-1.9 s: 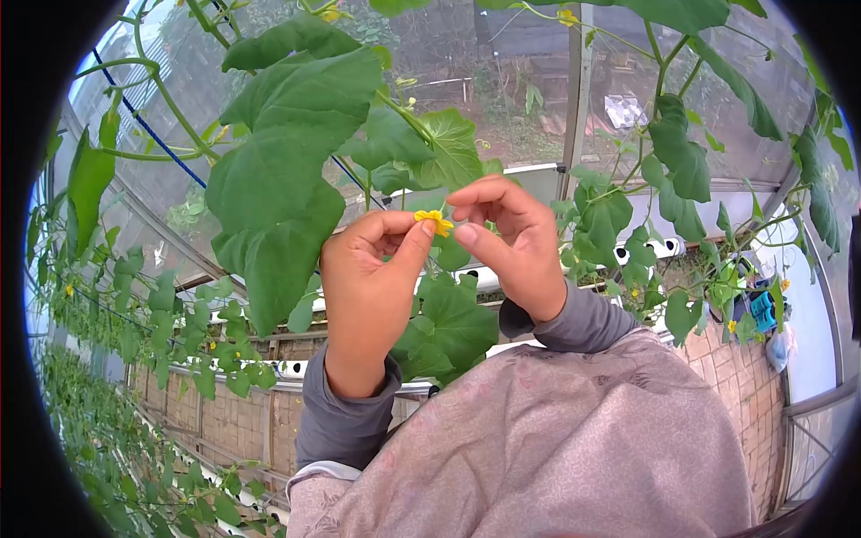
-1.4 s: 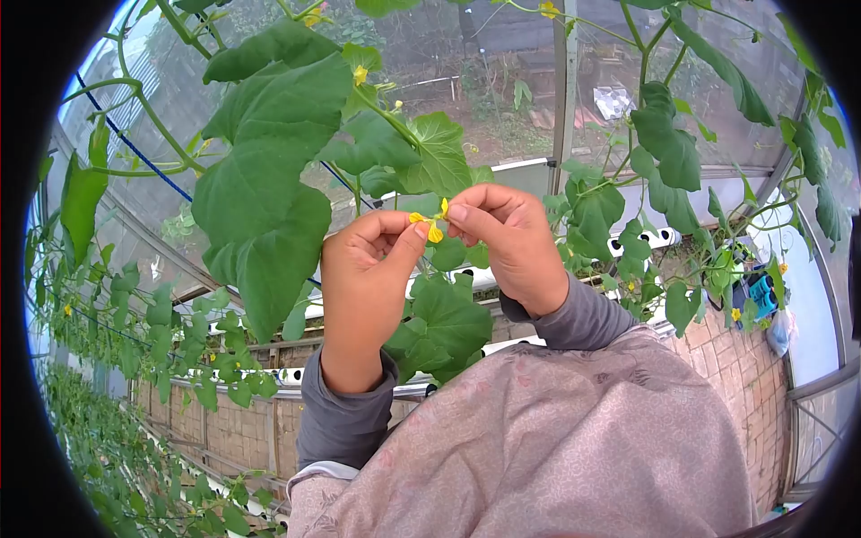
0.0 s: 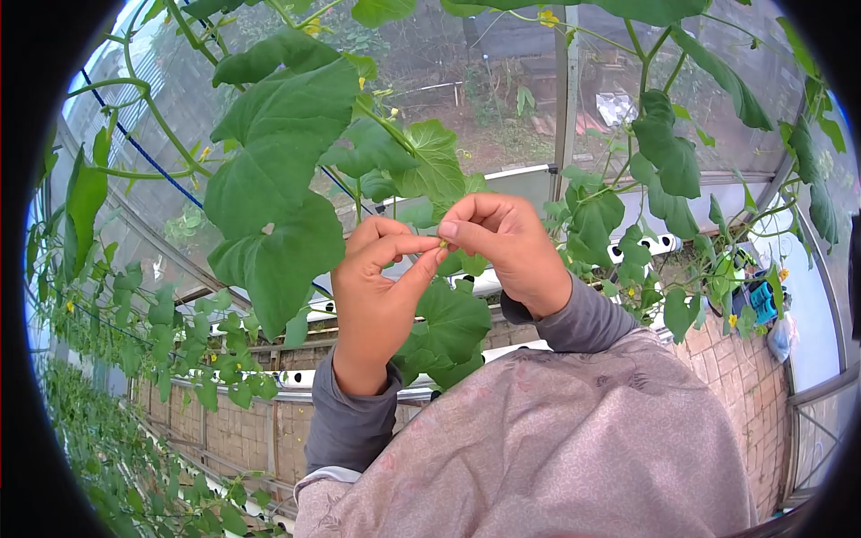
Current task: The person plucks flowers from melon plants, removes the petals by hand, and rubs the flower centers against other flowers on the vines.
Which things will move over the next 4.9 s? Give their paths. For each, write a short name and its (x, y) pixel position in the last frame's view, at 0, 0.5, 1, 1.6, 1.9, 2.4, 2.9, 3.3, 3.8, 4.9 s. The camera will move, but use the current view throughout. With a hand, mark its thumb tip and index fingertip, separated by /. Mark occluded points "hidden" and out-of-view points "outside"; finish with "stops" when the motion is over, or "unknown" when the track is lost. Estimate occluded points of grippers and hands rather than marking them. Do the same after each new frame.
small yellow melon flower: (443, 242) (429, 239) (431, 243) (422, 248) (415, 253) (409, 231) (413, 227) (406, 56) hidden hidden
left hand: (438, 254)/(434, 240) (422, 251)/(413, 235) (424, 252)/(423, 236) (417, 259)/(408, 248) (410, 255)/(399, 246) (396, 243)/(402, 235) (403, 258)/(407, 223) (175, 493)/(150, 457) unknown
right hand: (448, 225)/(443, 232) (442, 225)/(435, 235) (443, 225)/(440, 240) (433, 230)/(431, 252) (431, 244)/(428, 262) (430, 241)/(421, 236) (427, 233)/(435, 220) (412, 73)/(427, 51) unknown

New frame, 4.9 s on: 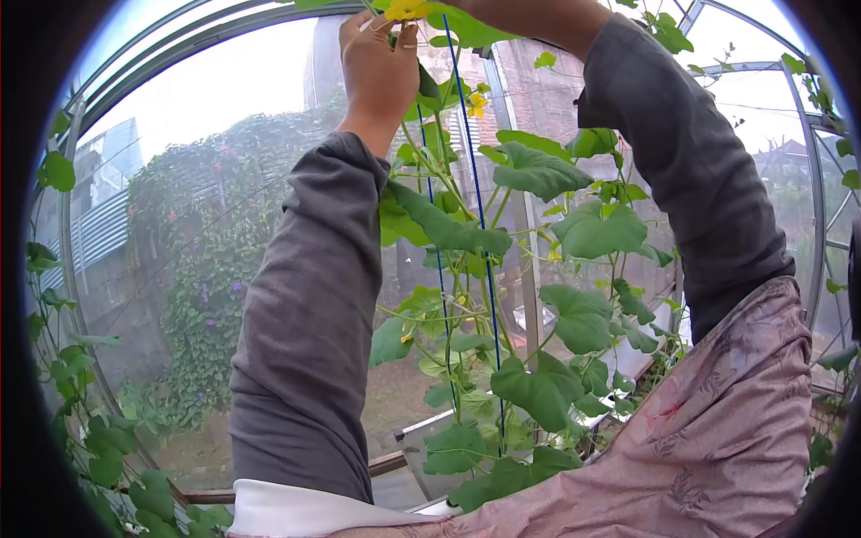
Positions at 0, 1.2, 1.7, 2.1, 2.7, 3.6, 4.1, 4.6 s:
small yellow melon flower: hidden hidden hidden hidden hidden hidden (768, 186) (737, 286)
left hand: (410, 29)/(408, 12) (443, 28)/(457, 21) (442, 25)/(459, 12) (443, 29)/(459, 17) (448, 24)/(463, 9) (452, 30)/(465, 31) (331, 109)/(330, 83) (635, 447)/(639, 435)
right hand: outside (476, 20)/(471, 19) (474, 23)/(466, 25) (485, 18)/(484, 19) (484, 26)/(487, 28) (469, 34)/(470, 36) (769, 193)/(776, 187) (741, 291)/(745, 286)

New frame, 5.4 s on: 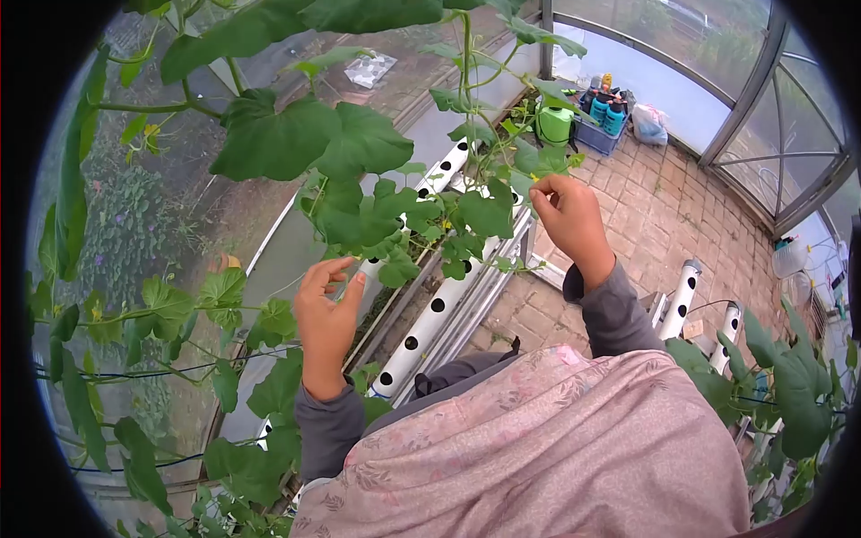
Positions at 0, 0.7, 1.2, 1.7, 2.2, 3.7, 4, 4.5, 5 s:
left hand: (360, 278)/(350, 263) (341, 219)/(349, 207) (388, 348)/(392, 344) (430, 267)/(423, 258) (382, 196)/(364, 175) (334, 190)/(353, 180) (300, 218)/(315, 212) (304, 242)/(311, 232) (315, 219)/(330, 208)
right hand: (534, 195)/(537, 193) (441, 274)/(441, 271) (412, 236)/(421, 210) (449, 292)/(440, 279) (485, 241)/(483, 236) (408, 225)/(400, 203) (445, 228)/(444, 203) (478, 238)/(472, 227) (434, 246)/(443, 232)

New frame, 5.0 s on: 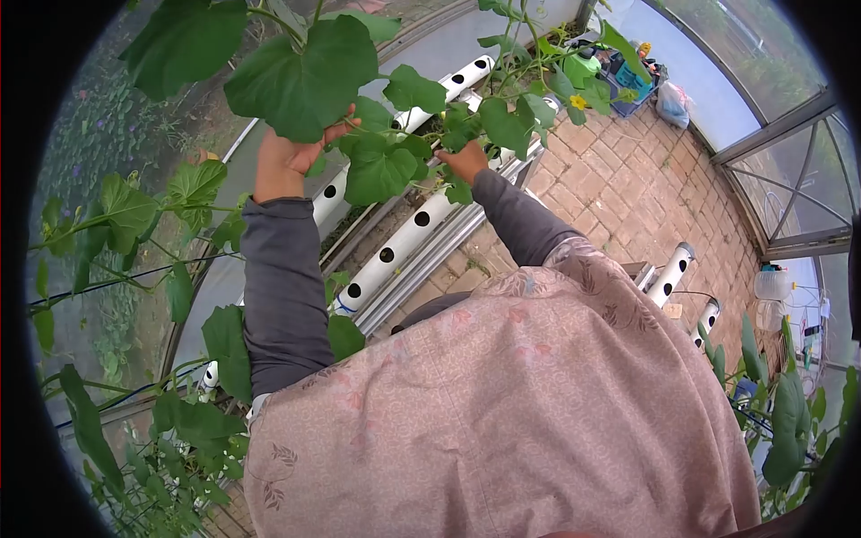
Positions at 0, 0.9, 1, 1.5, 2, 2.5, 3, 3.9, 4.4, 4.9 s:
left hand: (309, 96)/(329, 87) (320, 83)/(339, 73) (320, 77)/(342, 68) (360, 36)/(377, 28) (351, 89)/(357, 77) (388, 187)/(383, 177) (432, 205)/(422, 219) (436, 173)/(445, 173) (392, 185)/(399, 190) (367, 231)/(374, 232)
right hand: (435, 154)/(447, 141) (480, 135)/(483, 136) (487, 136)/(489, 139) (508, 140)/(505, 142) (473, 161)/(471, 163) (454, 166)/(454, 172) (523, 152)/(518, 154) (556, 164)/(555, 168) (583, 150)/(578, 155) (564, 145)/(563, 150)

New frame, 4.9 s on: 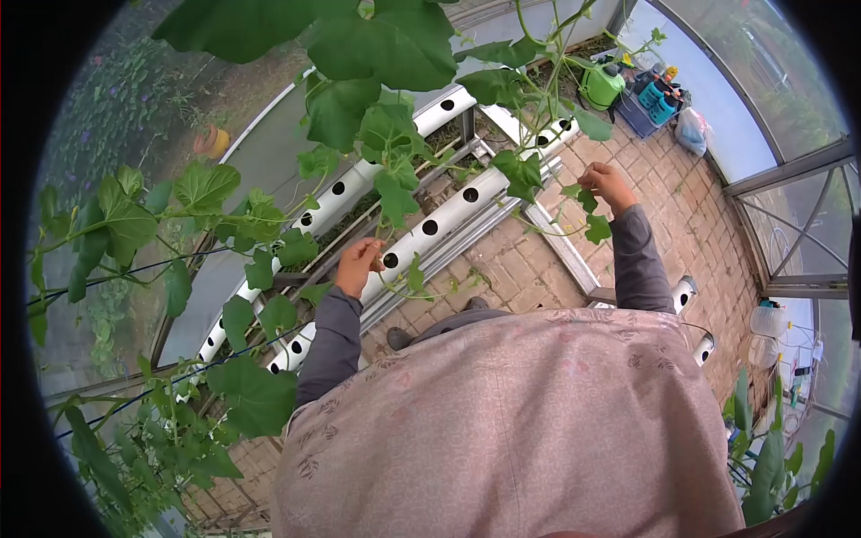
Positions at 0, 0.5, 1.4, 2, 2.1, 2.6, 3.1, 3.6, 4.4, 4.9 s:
small yellow melon flower: hidden hidden hidden (327, 275) (333, 269) (330, 264) (302, 294) (299, 312) stops
left hand: (376, 242)/(382, 243) (354, 267)/(356, 268) (274, 307)/(283, 296) (326, 296)/(329, 282) (335, 291)/(336, 277) (336, 287)/(334, 277) (306, 298)/(302, 290) (305, 318)/(294, 317) (299, 317)/(300, 308) (291, 318)/(297, 311)
right hand: (586, 175)/(583, 180) (449, 197)/(448, 194) (277, 309)/(261, 311) (344, 285)/(320, 294) (350, 279)/(324, 290) (348, 272)/(322, 285) (336, 303)/(314, 324) (308, 305)/(302, 307) (308, 293)/(316, 291) (315, 287)/(310, 283)

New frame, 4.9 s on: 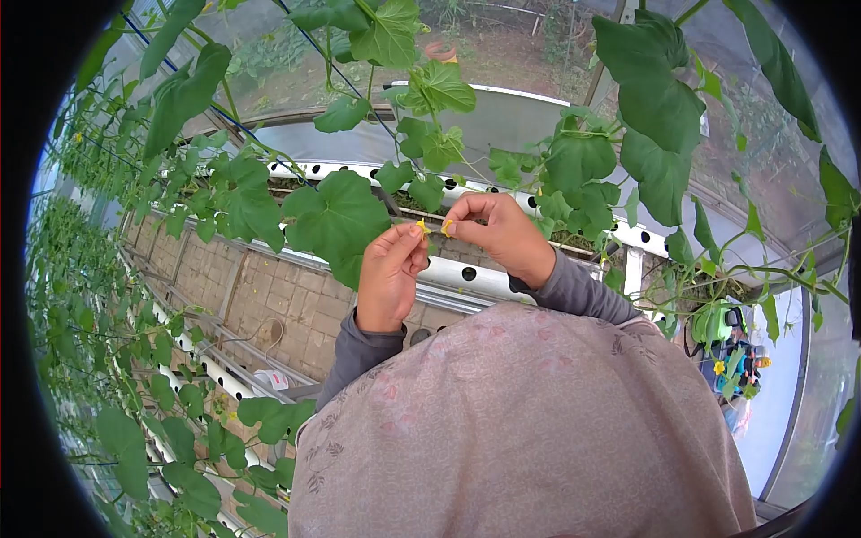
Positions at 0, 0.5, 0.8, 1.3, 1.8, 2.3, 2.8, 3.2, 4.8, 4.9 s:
small yellow melon flower: (424, 227) (422, 227) (418, 220) (439, 123) hidden hidden hidden hidden hidden hidden
left hand: (413, 230)/(420, 231) (411, 228)/(419, 230) (408, 221)/(415, 222) (387, 196)/(389, 173) unknown
right hand: (451, 234)/(450, 228) (439, 237)/(441, 228) (431, 231)/(436, 221) (448, 129)/(444, 130) unknown

